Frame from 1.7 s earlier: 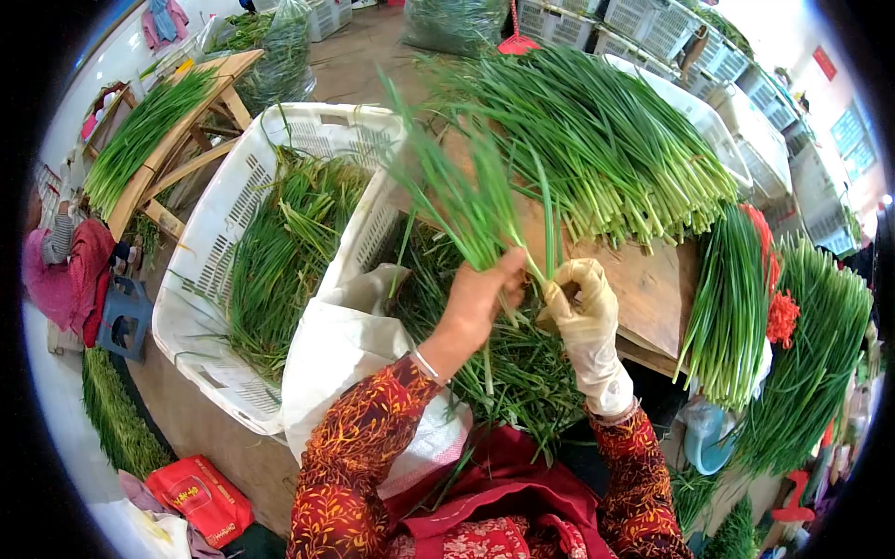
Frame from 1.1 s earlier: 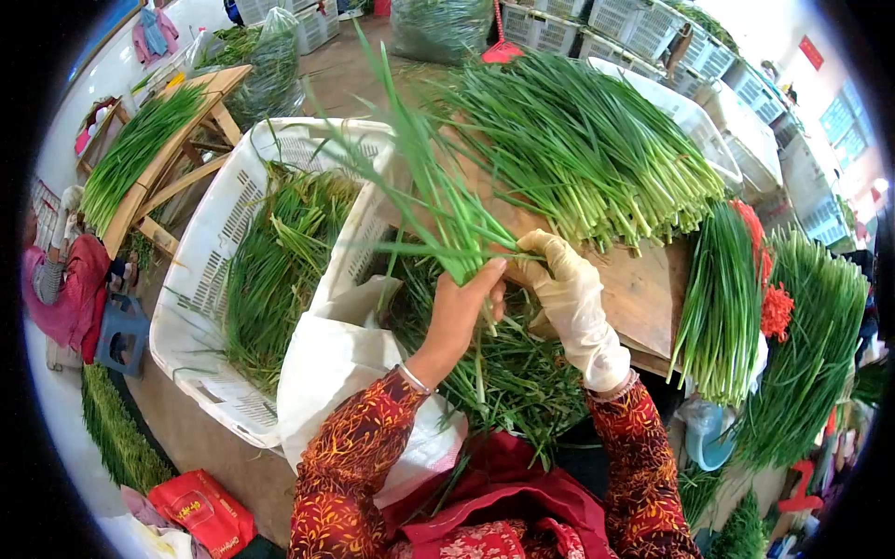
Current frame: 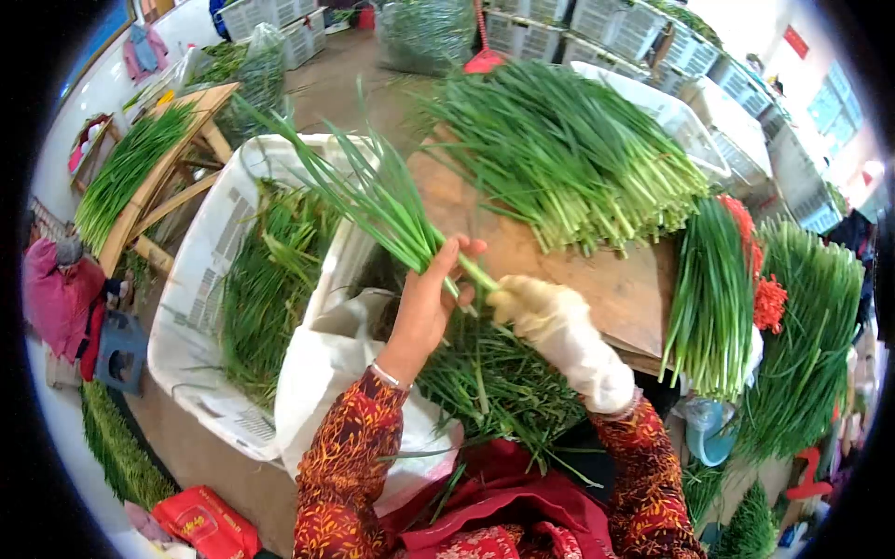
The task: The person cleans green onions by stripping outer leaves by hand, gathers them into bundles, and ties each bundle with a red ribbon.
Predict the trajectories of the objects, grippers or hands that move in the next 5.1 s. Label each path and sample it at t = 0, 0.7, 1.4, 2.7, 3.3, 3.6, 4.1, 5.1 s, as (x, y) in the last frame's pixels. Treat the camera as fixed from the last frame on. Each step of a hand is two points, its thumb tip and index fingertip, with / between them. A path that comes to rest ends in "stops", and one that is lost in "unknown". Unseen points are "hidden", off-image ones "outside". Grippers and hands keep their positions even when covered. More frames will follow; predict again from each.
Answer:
bunch of green onions: (394, 224) (435, 240) (320, 239) (432, 245) (406, 242) (405, 239) (431, 247) (447, 244)
left hand: (449, 245)/(463, 241) (485, 267)/(494, 260) (378, 230)/(386, 218) (492, 277)/(499, 272) (461, 255)/(464, 250) (482, 268)/(482, 260) (487, 274)/(487, 271) (482, 273)/(488, 274)
right hand: (496, 301)/(498, 292) (507, 313)/(516, 308) (572, 227)/(579, 212) (506, 289)/(511, 279) (552, 242)/(564, 239) (533, 251)/(555, 252) (504, 265)/(505, 266) (497, 293)/(498, 277)

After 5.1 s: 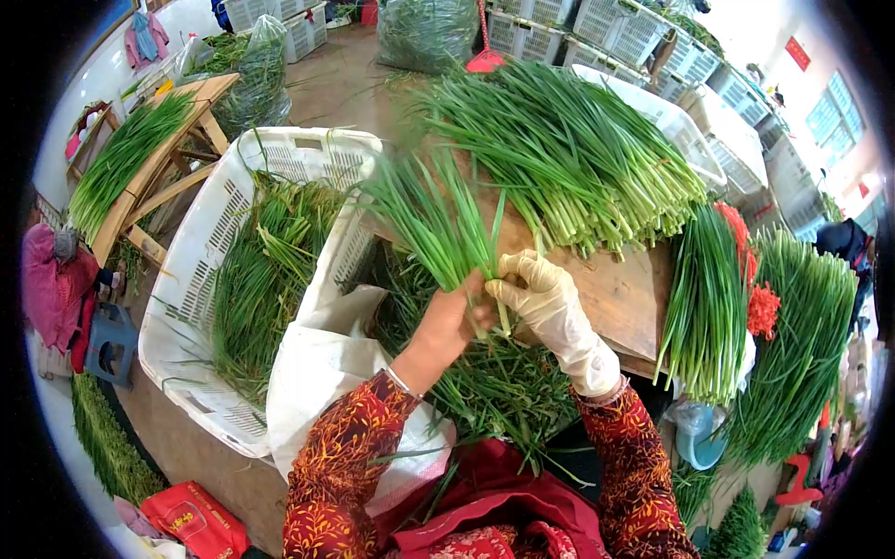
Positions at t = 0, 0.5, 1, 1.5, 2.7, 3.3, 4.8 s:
bunch of green onions: (445, 238) (391, 202) (331, 203) (393, 227) (428, 235) (449, 242) (435, 243)
left hand: (479, 269)/(485, 269) (440, 234)/(450, 235) (388, 204)/(399, 201) (452, 242)/(455, 257) (487, 274)/(491, 279) (504, 296)/(511, 296) (500, 290)/(501, 290)
right hand: (494, 289)/(495, 273) (518, 445)/(523, 434) (488, 424)/(486, 407) (553, 252)/(547, 251) (502, 329)/(513, 317) (565, 135)/(548, 148) (512, 256)/(517, 225)

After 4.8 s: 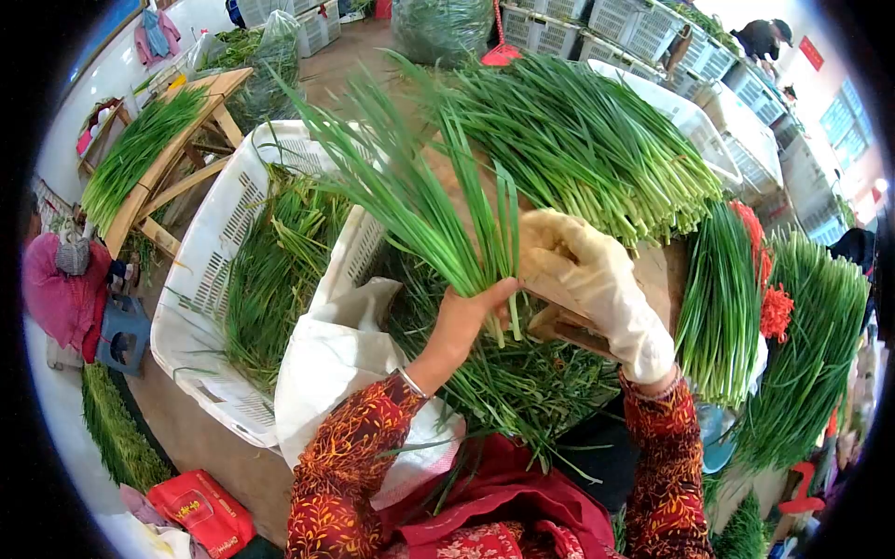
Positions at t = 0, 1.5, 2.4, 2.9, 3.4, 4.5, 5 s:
bunch of green onions: (447, 238) (396, 233) (368, 215) (367, 229) (379, 226) (419, 224) (445, 232)
left hand: (512, 286)/(514, 285) (461, 249)/(468, 245) (407, 217)/(410, 207) (413, 223)/(426, 218) (455, 239)/(466, 232) (484, 255)/(482, 251) (499, 271)/(497, 268)
right hand: (524, 252)/(530, 221) (555, 253)/(552, 261) (514, 400)/(515, 387) (587, 251)/(584, 228) (565, 229)/(567, 213) (506, 312)/(503, 306) (514, 303)/(519, 294)

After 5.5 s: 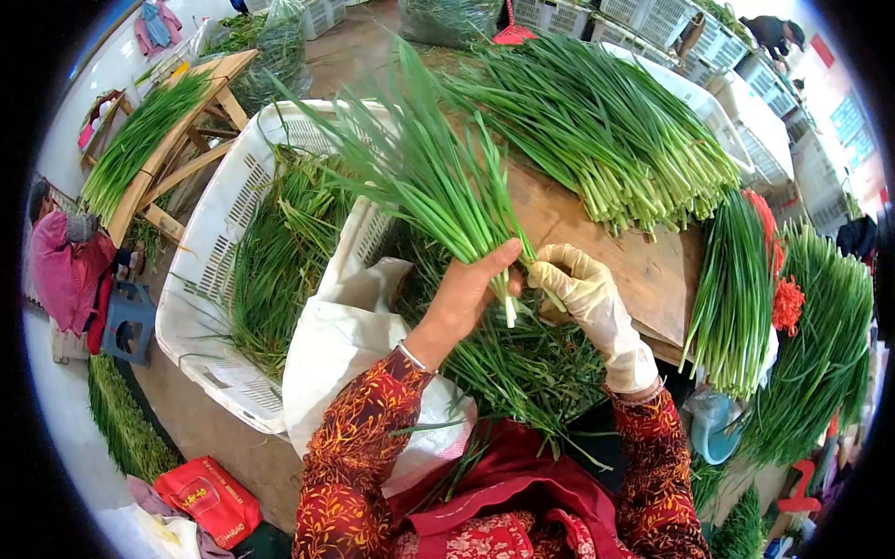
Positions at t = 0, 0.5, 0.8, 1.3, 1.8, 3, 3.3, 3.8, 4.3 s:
bunch of green onions: (454, 203) (385, 193) (448, 196) (470, 211) (460, 202) (444, 199) (450, 208) (461, 213) (314, 187)
left hand: (516, 245)/(515, 245) (446, 200)/(456, 209) (511, 234)/(507, 237) (527, 266)/(524, 255) (496, 235)/(507, 224) (504, 244)/(510, 237) (505, 245)/(510, 240) (515, 254)/(515, 246) (406, 179)/(402, 165)
right hand: (543, 267)/(536, 265) (590, 368)/(576, 379) (587, 292)/(585, 268) (539, 250)/(546, 245) (636, 304)/(609, 300) (584, 212)/(600, 212) (564, 260)/(555, 256) (550, 241)/(562, 230) (556, 400)/(546, 393)

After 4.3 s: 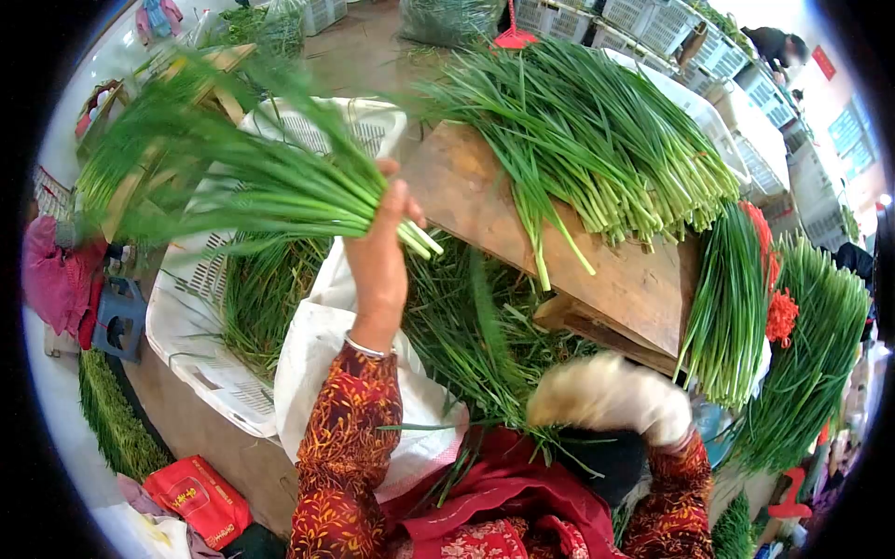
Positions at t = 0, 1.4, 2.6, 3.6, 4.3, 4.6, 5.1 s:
bunch of green onions: (308, 189) (478, 214) (464, 220) (413, 204) (456, 216) (461, 217) (396, 207)
left hand: (404, 183)/(400, 168) (531, 264)/(534, 263) (512, 259)/(520, 258) (480, 227)/(491, 218) (509, 251)/(520, 243) (498, 254)/(511, 248) (475, 228)/(489, 208)
right hand: (549, 409)/(539, 401) (560, 281)/(558, 282) (563, 288)/(575, 285) (599, 208)/(612, 208) (537, 282)/(534, 278) (538, 244)/(533, 236) (595, 213)/(607, 218)

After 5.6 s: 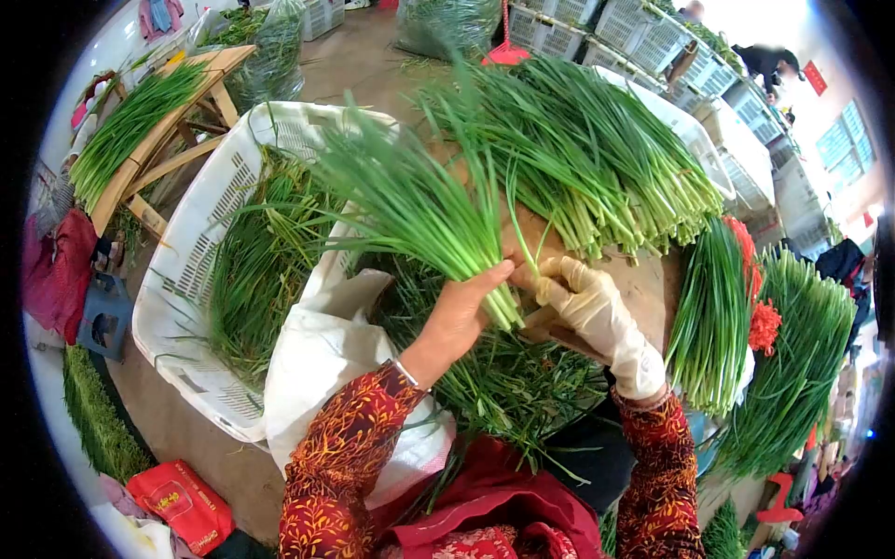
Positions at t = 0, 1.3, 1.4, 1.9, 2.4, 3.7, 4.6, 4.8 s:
bunch of green onions: (445, 226) (339, 209) (361, 208) (424, 223) (455, 226) (433, 222) (432, 223) (484, 222)
left hand: (508, 266)/(512, 254) (411, 209)/(422, 195) (442, 223)/(451, 215) (491, 255)/(491, 251) (510, 273)/(509, 263) (504, 264)/(502, 253) (517, 258)/(503, 238) (557, 273)/(545, 257)
right hand: (540, 288)/(538, 280) (553, 289)/(558, 267) (575, 236)/(586, 234) (546, 295)/(544, 296) (527, 307)/(527, 293) (543, 266)/(554, 262) (571, 394)/(571, 377) (581, 334)/(584, 317)

